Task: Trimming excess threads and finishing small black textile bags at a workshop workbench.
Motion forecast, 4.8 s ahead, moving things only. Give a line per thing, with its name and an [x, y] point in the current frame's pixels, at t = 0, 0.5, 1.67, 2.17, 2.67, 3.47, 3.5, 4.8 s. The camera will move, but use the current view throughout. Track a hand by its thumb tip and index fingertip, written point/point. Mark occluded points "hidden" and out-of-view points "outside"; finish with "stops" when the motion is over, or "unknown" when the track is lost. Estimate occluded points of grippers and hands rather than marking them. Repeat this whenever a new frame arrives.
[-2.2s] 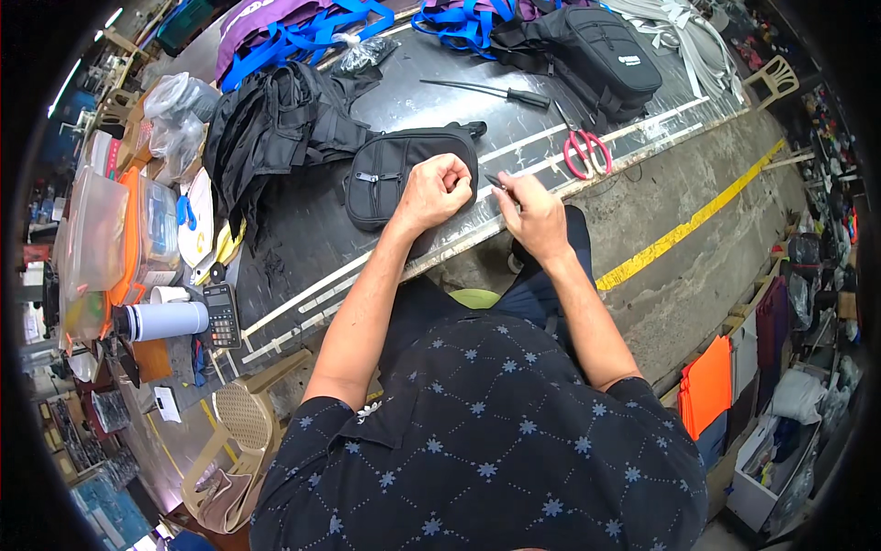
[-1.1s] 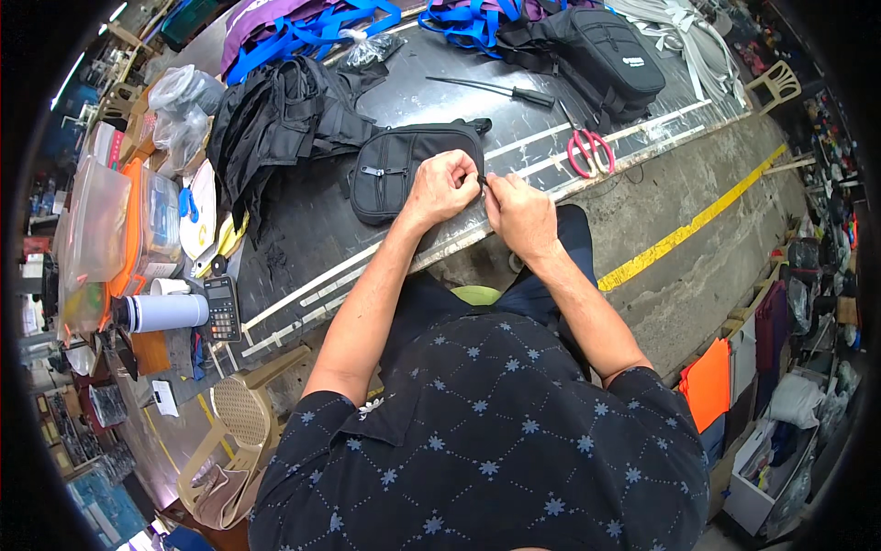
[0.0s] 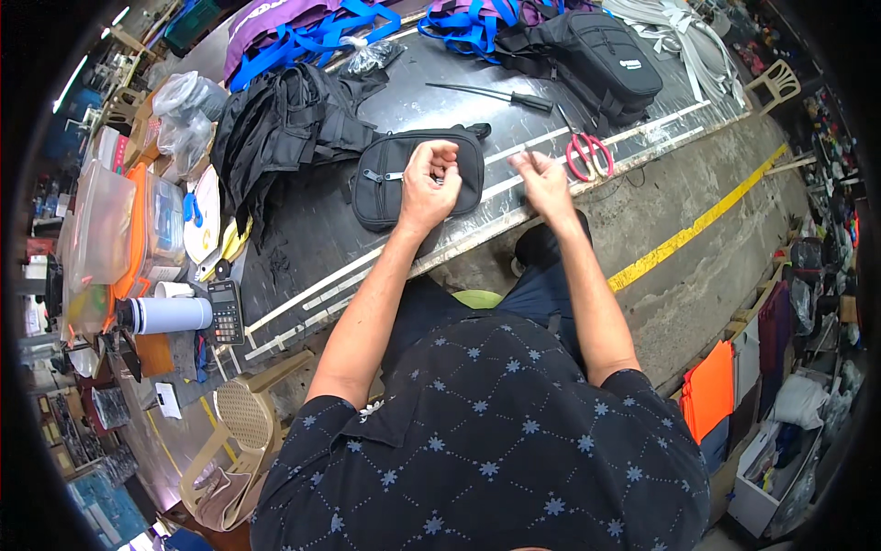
small black zippered bag: [410, 174] [419, 165] [451, 175] [419, 203] [429, 207] [432, 246] [432, 246] [398, 185]
small thread snips: [527, 161] [515, 173] [485, 242] [526, 168] [522, 161] [514, 150] stops
left hand: [456, 161]/[457, 155] [460, 173]/[457, 170] [422, 179]/[394, 156] [369, 190]/[371, 160] [398, 173]/[416, 153] [405, 175]/[410, 176] [402, 175]/[407, 174] [360, 147]/[353, 149]
right hand: [517, 157]/[513, 157] [482, 183]/[481, 168] [462, 252]/[472, 236] [520, 172]/[529, 154] [484, 157]/[488, 137] [454, 182]/[448, 165] [459, 179]/[450, 169] [489, 197]/[519, 183]

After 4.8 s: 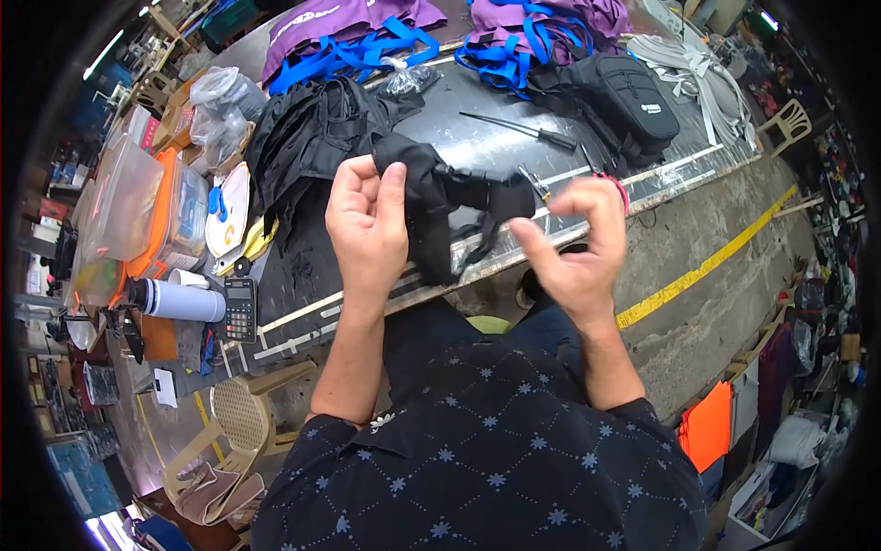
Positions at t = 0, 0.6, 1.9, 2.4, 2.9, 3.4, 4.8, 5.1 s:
small black zippered bag: [434, 207] [482, 280] [405, 226] [401, 181] [406, 182] [409, 193] [421, 202] [422, 201]
long black-handled screwdriver: [527, 129] [527, 129] [529, 129] [520, 179] [494, 231] [482, 250] [471, 254] [468, 259]
left hand: [404, 167]/[396, 168] [477, 278]/[470, 220] [353, 159]/[364, 153] [350, 160]/[353, 134] [338, 155]/[351, 131] [352, 169]/[364, 142] [364, 177]/[381, 155] [372, 180]/[389, 160]
right hand: [519, 225]/[546, 214] [472, 226]/[462, 225] [549, 147]/[560, 127] [558, 208]/[549, 210] [541, 259]/[521, 275] [521, 266]/[505, 279] [484, 276]/[493, 278] [480, 284]/[486, 296]

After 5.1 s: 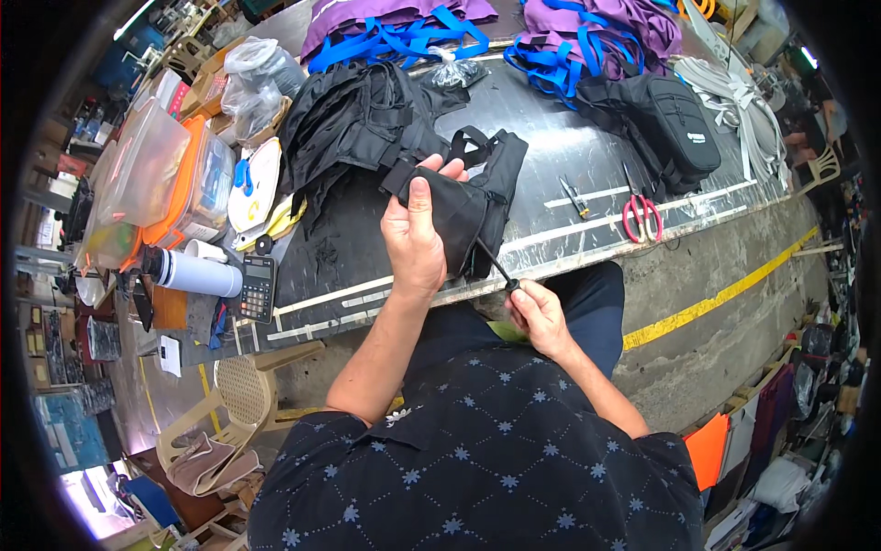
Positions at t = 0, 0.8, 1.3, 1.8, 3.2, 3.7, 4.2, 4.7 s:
small black zippered bag: [465, 207] [469, 209] [477, 216] [475, 208] [485, 215] [501, 228] [495, 218] [486, 201]
long black-handled screwdriver: [498, 266] [511, 259] [506, 265] [516, 256] [517, 271] [505, 275] [502, 273] [524, 264]
left hand: [416, 178]/[434, 158] [415, 173]/[438, 156] [428, 174]/[453, 167] [406, 169]/[445, 149] [445, 169]/[470, 149] [454, 172]/[473, 152] [438, 174]/[449, 154] [451, 166]/[453, 137]
right hand: [509, 294]/[513, 306] [521, 283]/[527, 289] [516, 288]/[521, 298] [531, 285]/[529, 286] [530, 297]/[534, 290] [518, 305]/[509, 301] [518, 311]/[517, 283] [531, 303]/[538, 279]

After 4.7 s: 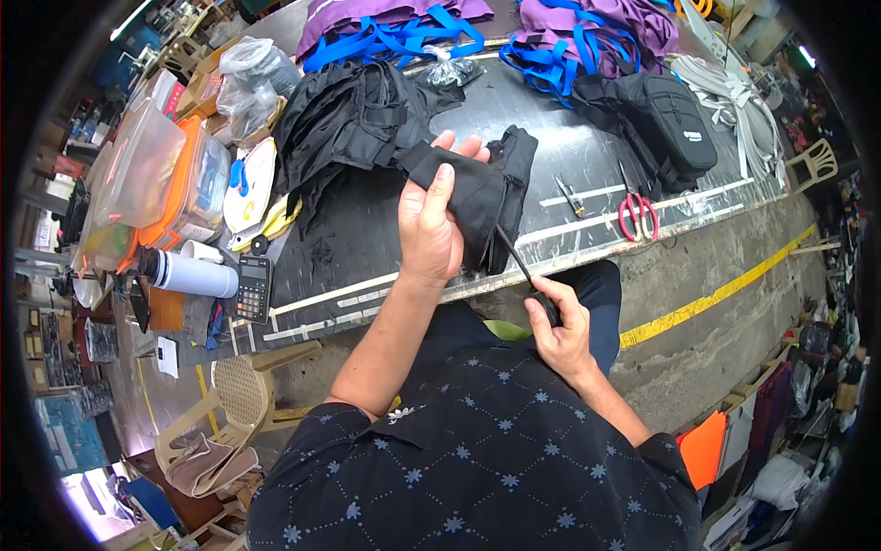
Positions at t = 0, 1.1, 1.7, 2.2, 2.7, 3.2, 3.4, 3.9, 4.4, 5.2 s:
small black zippered bag: [482, 200] [478, 208] [463, 212] [474, 224] [463, 216] [434, 218] [415, 214] [505, 162] [479, 204] [515, 159]
long black-handled screwdriver: [520, 263] [501, 260] [568, 199] [561, 188] stops
left hand: [446, 164]/[449, 135] [430, 170]/[439, 146] [419, 180]/[409, 150] [461, 191]/[447, 158] [411, 187]/[413, 166] [374, 186]/[378, 170] [330, 153]/[339, 128] [446, 134]/[471, 114] [441, 211]/[448, 216] [547, 194]/[537, 190]
right hand: [527, 302]/[534, 278] [516, 291]/[517, 261] [573, 237]/[588, 218] [496, 205]/[507, 181] [634, 160]/[618, 162] [644, 198]/[636, 219] [570, 204]/[571, 215] [518, 229]/[541, 184] [550, 213]/[558, 188] [521, 172]/[545, 156]

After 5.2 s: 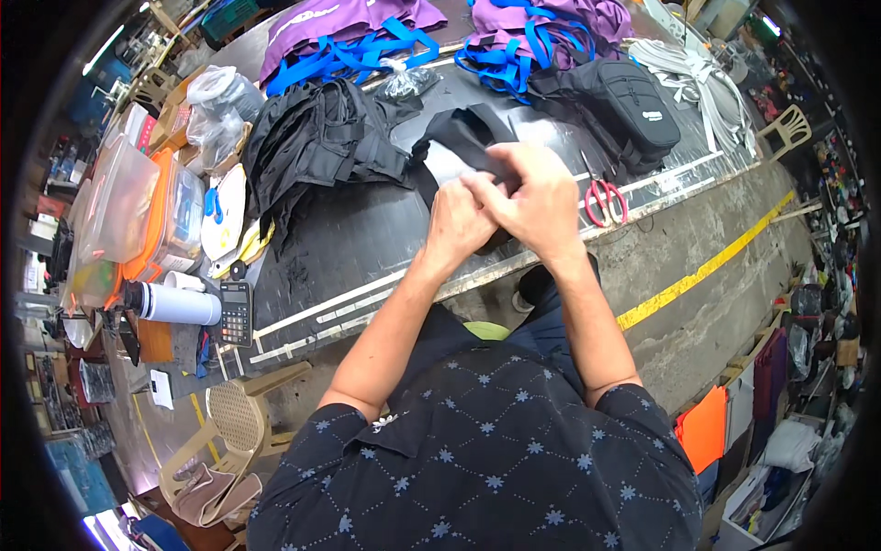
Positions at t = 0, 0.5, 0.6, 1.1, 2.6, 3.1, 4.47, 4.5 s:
small black zippered bag: [468, 158] [486, 184] [489, 183] [445, 138] [404, 221] [383, 213] [412, 218] [412, 218]
long black-handled screwdriver: [510, 180] [510, 180] [510, 180] hidden [504, 167] [488, 218] [461, 249] [460, 249]
left hand: [505, 189]/[495, 186] [456, 245]/[441, 262] [464, 256]/[444, 275] [438, 201]/[420, 198] [325, 149]/[341, 142] [294, 145]/[309, 126] [329, 170]/[369, 142] [331, 171]/[372, 143]
right hand: [473, 169]/[495, 152] [426, 171]/[440, 187] [435, 162]/[447, 180] [496, 67]/[481, 93] [506, 188]/[518, 181] [517, 258]/[528, 243] [478, 274]/[486, 259] [478, 274]/[487, 259]

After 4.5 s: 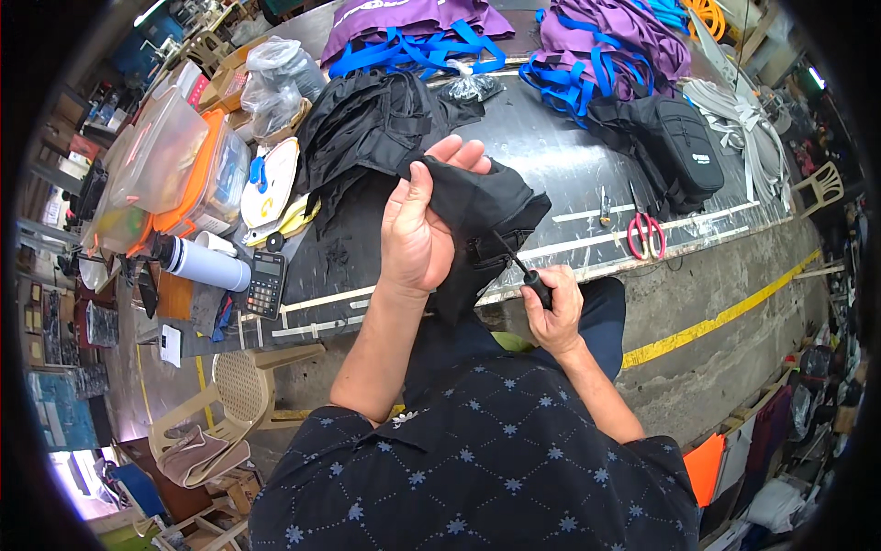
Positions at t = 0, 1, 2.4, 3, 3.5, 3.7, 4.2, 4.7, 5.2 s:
small black zippered bag: [479, 220] [479, 225] [475, 215] [480, 218] [477, 213] [481, 213] [475, 218] [480, 224] [493, 237]
long black-handled screwdriver: [515, 259] [503, 262] [518, 254] [504, 263] [523, 257] [525, 254] [533, 259] [521, 271] [527, 272]
left hand: [409, 159]/[451, 140] [417, 163]/[451, 147] [426, 155]/[441, 174] [440, 166]/[439, 206] [415, 149]/[450, 130] [415, 148]/[452, 132] [405, 147]/[450, 124] [406, 156]/[448, 133] [419, 162]/[464, 145]
right hand: [523, 286]/[535, 273] [517, 298]/[516, 294] [530, 281]/[542, 269] [521, 299]/[518, 280] [532, 290]/[542, 268] [532, 288]/[545, 268] [542, 290]/[555, 271] [528, 299]/[541, 280] [530, 293]/[546, 274]

